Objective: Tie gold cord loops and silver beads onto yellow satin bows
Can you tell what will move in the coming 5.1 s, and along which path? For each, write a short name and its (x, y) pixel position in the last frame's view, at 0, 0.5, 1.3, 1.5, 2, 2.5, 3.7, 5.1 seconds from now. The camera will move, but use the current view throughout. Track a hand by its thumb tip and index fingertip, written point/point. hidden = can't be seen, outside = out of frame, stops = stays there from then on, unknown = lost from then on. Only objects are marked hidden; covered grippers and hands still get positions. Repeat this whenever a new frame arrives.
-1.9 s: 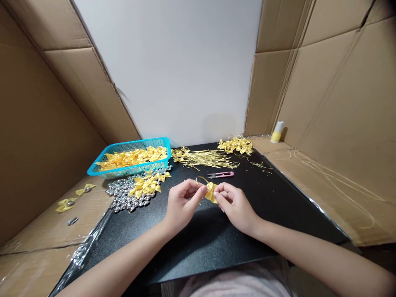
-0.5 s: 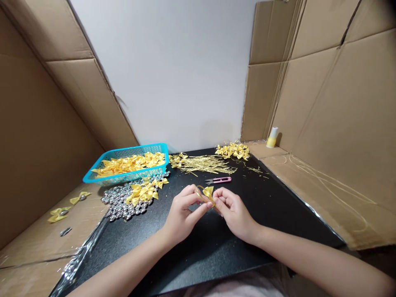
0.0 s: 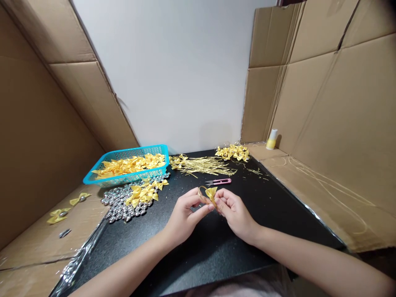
left hand: (213, 205)/(214, 209) (214, 204)/(211, 210) (209, 201)/(208, 202) (206, 199)/(206, 202) (204, 196)/(204, 199) (204, 198)/(203, 201) (203, 199)/(202, 201) (210, 199)/(206, 204)
right hand: (214, 198)/(215, 205) (212, 198)/(213, 203) (212, 198)/(212, 205) (211, 199)/(211, 205) (212, 199)/(213, 206) (211, 199)/(213, 206) (210, 198)/(213, 206) (212, 199)/(218, 197)

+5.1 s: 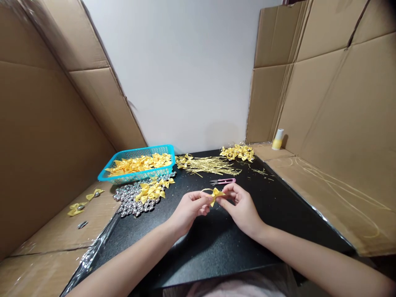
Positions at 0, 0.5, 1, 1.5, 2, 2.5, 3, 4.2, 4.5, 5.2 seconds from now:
yellow satin bow with gold cord loop: (216, 195) (212, 190) (210, 199) (215, 199) (213, 200) (217, 205) (218, 207) (219, 203) stops
left hand: (215, 197)/(211, 202) (211, 193)/(208, 196) (214, 199)/(209, 204) (213, 202)/(211, 206) (214, 202)/(211, 206) (220, 205)/(215, 206) (226, 212)/(219, 210) (221, 201)/(218, 206) stops
right hand: (216, 197)/(223, 195) (215, 197)/(216, 200) (218, 199)/(214, 196) (222, 198)/(219, 202) (222, 194)/(221, 193) (221, 197)/(220, 196) (218, 201)/(218, 200) (225, 197)/(223, 196) stops

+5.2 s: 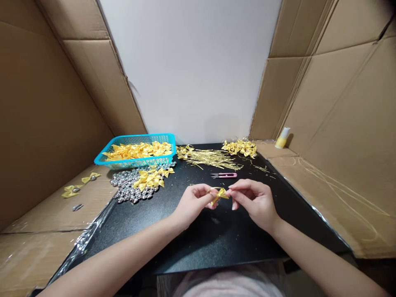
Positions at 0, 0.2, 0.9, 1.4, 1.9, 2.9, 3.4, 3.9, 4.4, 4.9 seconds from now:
yellow satin bow with gold cord loop: (220, 195) (221, 194) (220, 196) (219, 195) (215, 198) (217, 194) (205, 200) stops
pink thread snips: (225, 175) (225, 175) (225, 175) (225, 175) (225, 175) (225, 175) (225, 175) (221, 174) (230, 172) (225, 183)
left hand: (222, 194)/(220, 197) (223, 197)/(219, 197) (220, 197)/(217, 197) (219, 198)/(216, 198) (215, 193)/(214, 196) (219, 194)/(218, 190) (216, 187)/(216, 190) (215, 191)/(216, 195) (210, 182)/(213, 186) (212, 182)/(214, 189)
right hand: (229, 194)/(229, 191) (229, 194)/(230, 192) (225, 191)/(225, 188) (226, 188)/(225, 188) (223, 188)/(222, 186) (222, 189)/(220, 189) (229, 179)/(227, 173) (223, 175)/(224, 175) (229, 173)/(228, 177) (223, 184)/(222, 184)

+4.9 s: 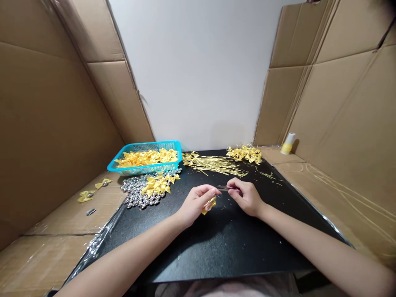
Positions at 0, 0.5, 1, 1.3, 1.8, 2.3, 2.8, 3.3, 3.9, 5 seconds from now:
yellow satin bow with gold cord loop: (209, 205) (210, 206) (213, 207) (214, 205) (212, 201) (214, 201) (203, 191) (194, 185) stops
pink thread snips: (230, 190) (227, 193) (227, 191) (227, 188) (226, 190) (226, 190) (232, 179) (235, 181) stops
left hand: (218, 189)/(220, 195) (221, 194)/(222, 202) (221, 192)/(224, 201) (222, 193)/(221, 200) (220, 190)/(220, 197) (221, 192)/(222, 200) (208, 182)/(210, 186) (198, 176)/(200, 180) stops
right hand: (228, 190)/(228, 191) (227, 193)/(226, 195) (226, 192)/(226, 195) (225, 190)/(226, 194) (226, 190)/(226, 194) (225, 191)/(227, 196) (231, 181)/(233, 182) (216, 193)/(217, 191) (211, 194)/(212, 196) (208, 201)/(211, 199)

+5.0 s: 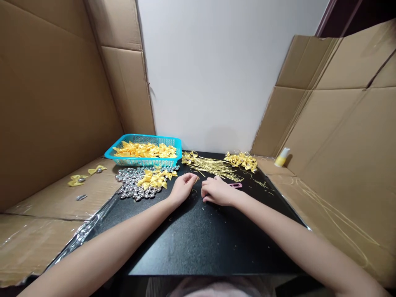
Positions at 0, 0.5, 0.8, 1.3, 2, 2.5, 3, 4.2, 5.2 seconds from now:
right hand: (204, 201)/(206, 200) (202, 197)/(204, 199) (216, 178)/(218, 182) (248, 178)/(249, 178) (290, 178)/(292, 178) (257, 173)/(258, 171) (248, 172)/(248, 168) (243, 172)/(243, 169) (235, 173)/(236, 171)

